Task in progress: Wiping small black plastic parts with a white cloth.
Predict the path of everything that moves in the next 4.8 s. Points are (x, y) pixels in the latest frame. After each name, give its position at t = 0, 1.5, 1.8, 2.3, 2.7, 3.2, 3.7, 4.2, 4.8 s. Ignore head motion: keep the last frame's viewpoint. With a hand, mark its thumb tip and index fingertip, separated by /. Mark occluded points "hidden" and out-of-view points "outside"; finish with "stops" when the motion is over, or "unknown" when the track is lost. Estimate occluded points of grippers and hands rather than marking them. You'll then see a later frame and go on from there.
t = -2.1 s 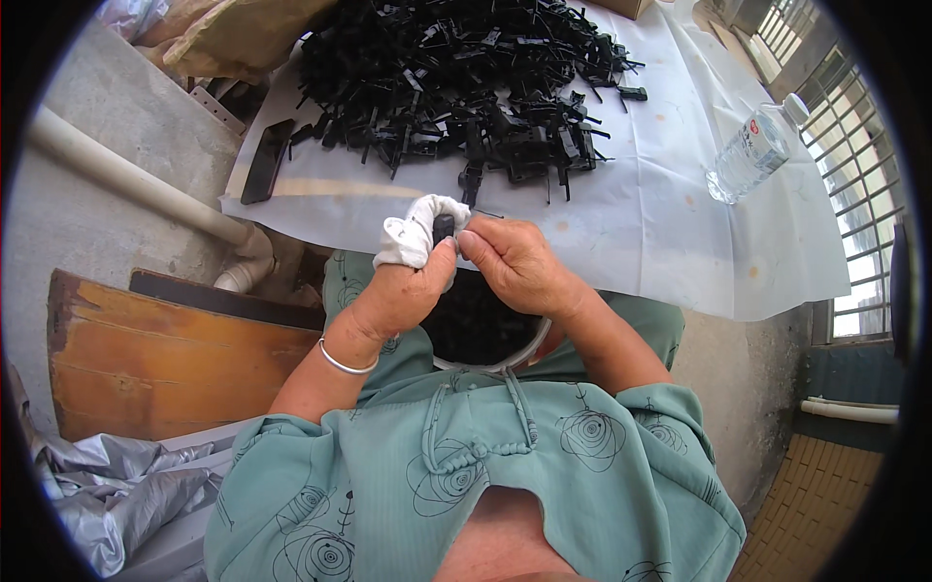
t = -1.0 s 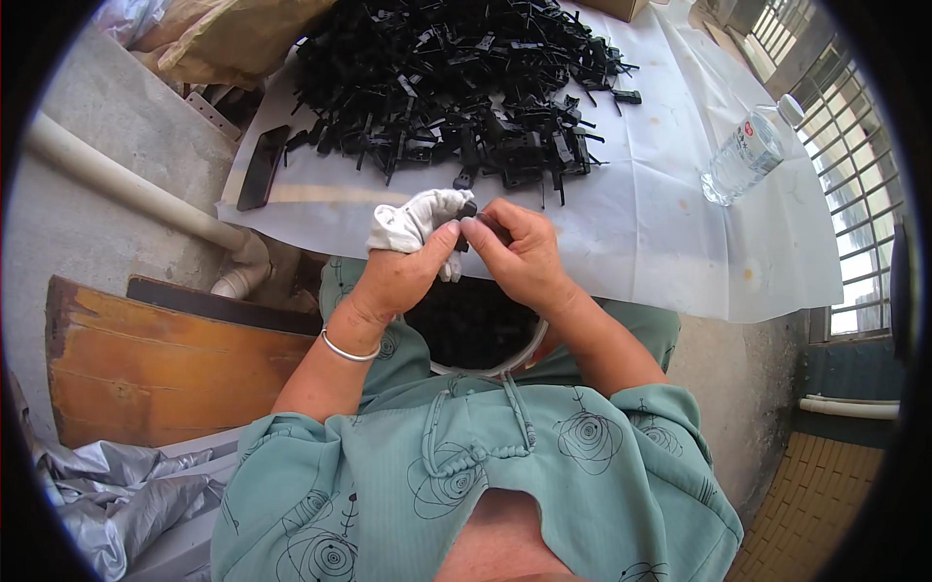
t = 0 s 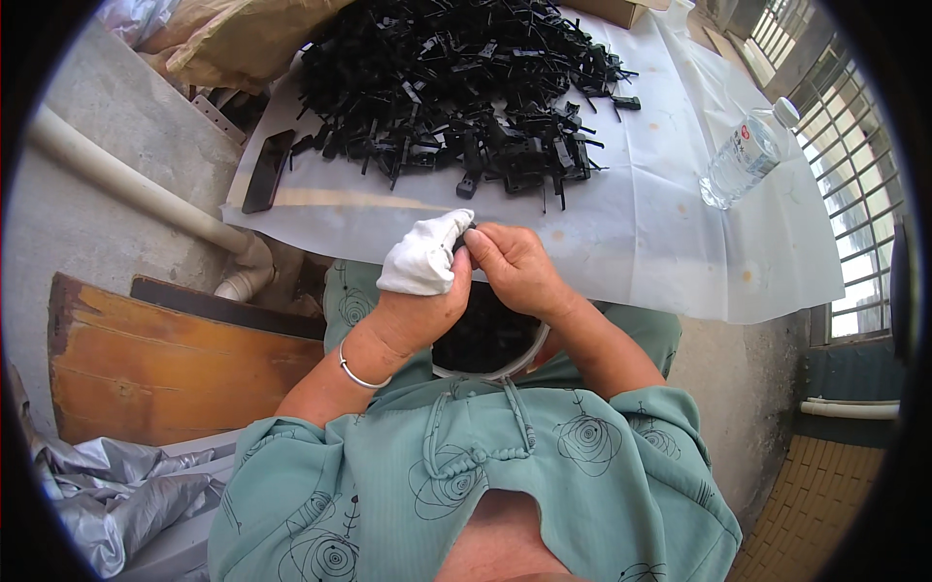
small black plastic part: (462, 237) (483, 246) (480, 263) hidden hidden hidden hidden hidden hidden
small black plastic part: hidden (579, 163) (538, 179) (478, 222) (474, 230) (443, 217) (454, 232) hidden hidden
small black plastic part: hidden hidden (505, 195) (505, 195) (505, 195) (505, 195) (505, 195) (505, 195) (525, 201)
left hand: (462, 252)/(465, 220) (473, 253)/(485, 223) (463, 220)/(478, 217) (475, 232)/(480, 214) (476, 243)/(475, 218) (453, 224)/(451, 196) (464, 245)/(475, 224) (450, 250)/(452, 217) (466, 217)/(481, 189)
right hand: (465, 237)/(462, 256) (556, 157)/(571, 171) (525, 181)/(535, 165) (480, 237)/(494, 227) (484, 232)/(494, 244) (488, 249)/(493, 244) (476, 237)/(485, 249) (519, 217)/(533, 223) (546, 185)/(562, 185)

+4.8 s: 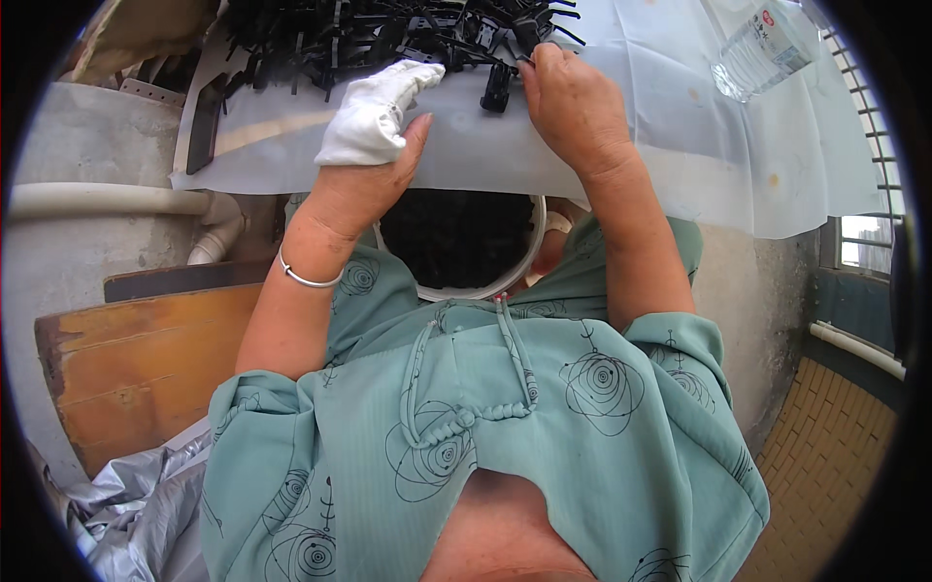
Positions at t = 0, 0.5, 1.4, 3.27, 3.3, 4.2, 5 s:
small black plastic part: (497, 87) (474, 127) (446, 131) (438, 133) (439, 133) hidden hidden
small black plastic part: hidden hidden hidden hidden hidden (531, 60) (458, 120)
left hand: (424, 116)/(437, 79) (432, 135)/(471, 106) (444, 124)/(444, 105) (440, 150)/(448, 116) (442, 153)/(449, 118) (441, 130)/(445, 98) (466, 146)/(466, 115)
right hand: (524, 69)/(545, 68) (515, 109)/(525, 107) (432, 205)/(430, 192) (449, 146)/(461, 159) (448, 146)/(460, 160) (549, 77)/(553, 68) (473, 117)/(488, 140)

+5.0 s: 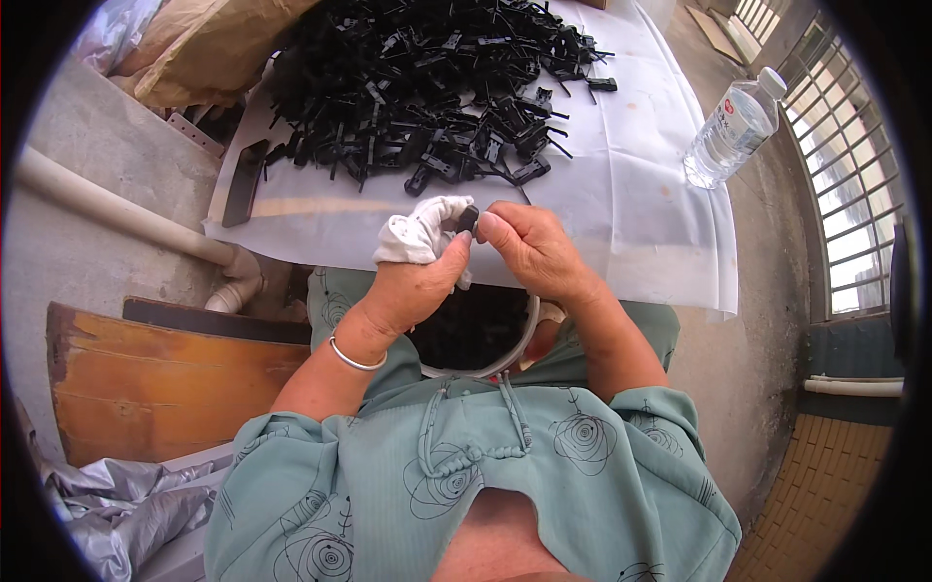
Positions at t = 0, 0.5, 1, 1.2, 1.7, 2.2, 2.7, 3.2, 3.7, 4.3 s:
small black plastic part: (530, 172) (530, 172) (530, 172) (530, 172) (533, 168) (456, 214) (467, 223) (440, 210) (450, 224) (451, 269)
small metal trimming blade: hidden hidden (497, 225) hidden hidden hidden hidden (494, 227) (478, 217) hidden
left hand: (472, 243)/(473, 216) (461, 230)/(457, 197) (462, 245)/(476, 221) (459, 238)/(468, 213) (459, 228)/(462, 213) (448, 204)/(457, 192) (465, 238)/(465, 210) (450, 220)/(446, 192) (459, 238)/(470, 219) (448, 230)/(450, 210)
right hand: (479, 220)/(490, 239) (481, 228)/(481, 233) (475, 235)/(484, 229) (470, 234)/(477, 241) (532, 191)/(547, 194) (473, 244)/(490, 229) (478, 223)/(487, 240) (479, 233)/(483, 231) (475, 232)/(483, 234) (508, 183)/(520, 182)

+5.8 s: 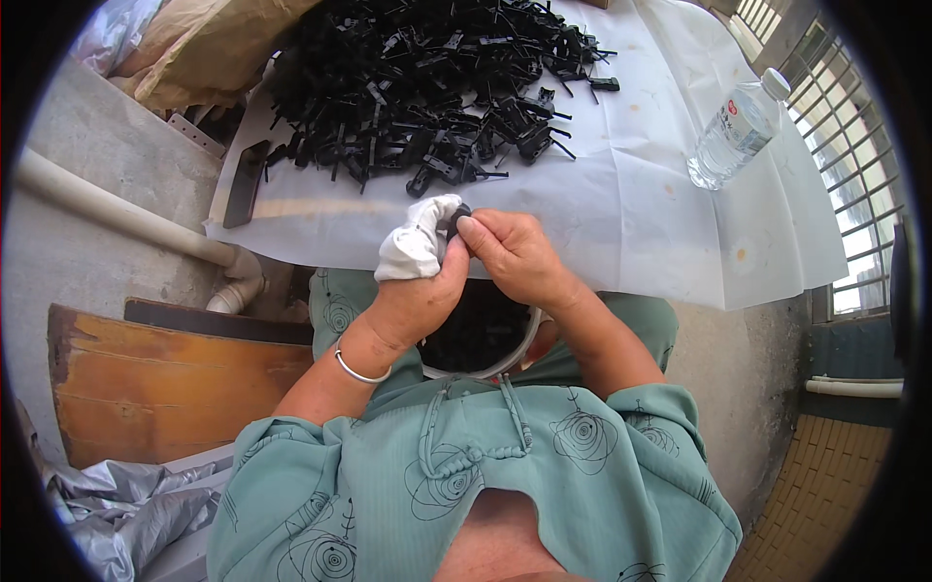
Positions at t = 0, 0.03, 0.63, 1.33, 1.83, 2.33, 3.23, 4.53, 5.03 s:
small black plastic part: (457, 221) (457, 220) (433, 223) (438, 229) (413, 230) hidden hidden hidden hidden
small black plastic part: hidden hidden hidden (443, 169) (443, 169) (449, 168) (423, 210) (404, 220) (409, 227)
left hand: (459, 236)/(454, 207) (460, 232)/(453, 202) (438, 228)/(451, 196) (445, 241)/(455, 215) (424, 246)/(430, 218) (400, 220)/(414, 212) (431, 228)/(433, 204) (416, 230)/(425, 209) (420, 244)/(425, 223)
right hand: (465, 222)/(466, 240) (470, 220)/(472, 234) (476, 255)/(474, 248) (452, 231)/(456, 252) (427, 235)/(441, 247) (463, 183)/(470, 167) (439, 213)/(454, 225) (427, 228)/(439, 238) (420, 235)/(431, 252)

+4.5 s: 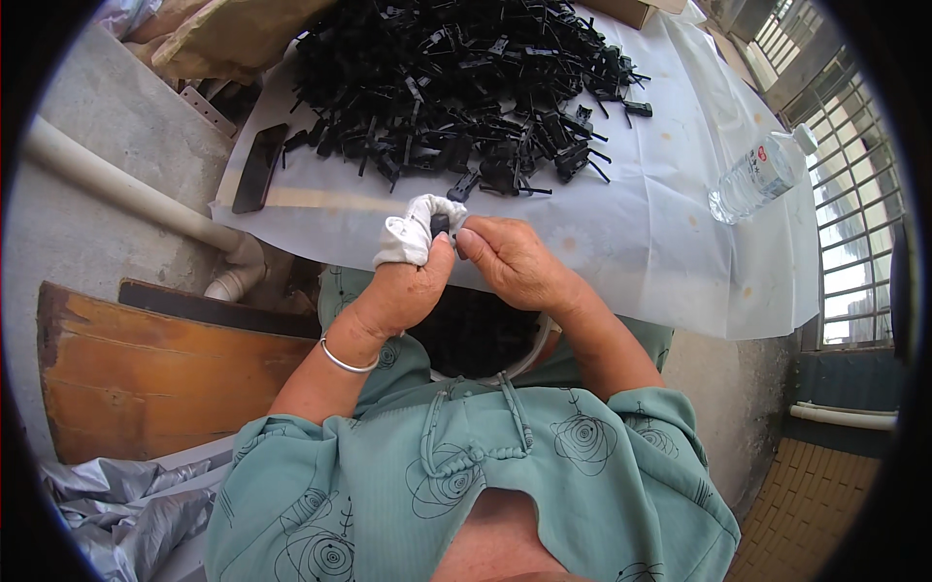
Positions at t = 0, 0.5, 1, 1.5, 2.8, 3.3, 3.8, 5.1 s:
small black plastic part: (440, 226) (446, 234) (435, 244) hidden hidden hidden hidden hidden
small black plastic part: (498, 176) (498, 176) (498, 176) (462, 211) (482, 231) (484, 231) (486, 232) (459, 236)
left hand: (447, 236)/(458, 215) (451, 251)/(458, 230) (445, 254)/(449, 231) (458, 216)/(455, 187) (472, 243)/(452, 201) (479, 227)/(475, 209) (478, 253)/(484, 221) (462, 250)/(475, 209)
right hand: (459, 235)/(468, 245) (453, 241)/(459, 259) (465, 212)/(477, 213) (481, 203)/(485, 189) (512, 200)/(499, 220) (461, 281)/(470, 268) (492, 223)/(502, 232) (481, 251)/(482, 234)

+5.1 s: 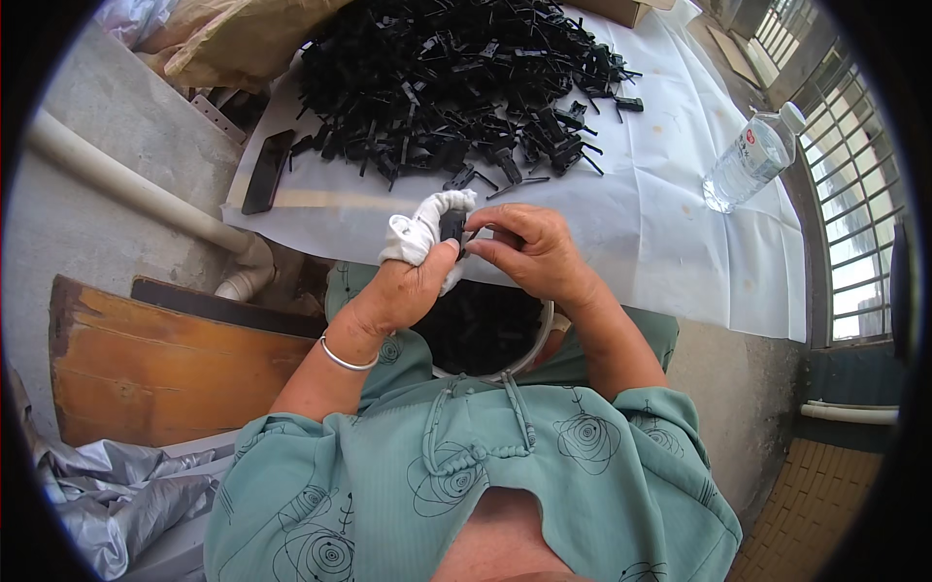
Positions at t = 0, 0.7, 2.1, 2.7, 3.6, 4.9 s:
small black plastic part: (508, 166) (508, 166) (471, 220) (433, 207) (439, 228) hidden
small metal trimming blade: hidden hidden hidden (493, 239) hidden (488, 210)
left hand: (456, 242)/(469, 204) (454, 253)/(464, 229) (470, 237)/(468, 208) (440, 215)/(440, 184) (448, 247)/(451, 221) (448, 219)/(438, 189)
right hand: (475, 243)/(476, 227) (462, 240)/(474, 248) (474, 225)/(487, 239) (483, 238)/(483, 233) (452, 227)/(459, 240) (474, 216)/(483, 226)

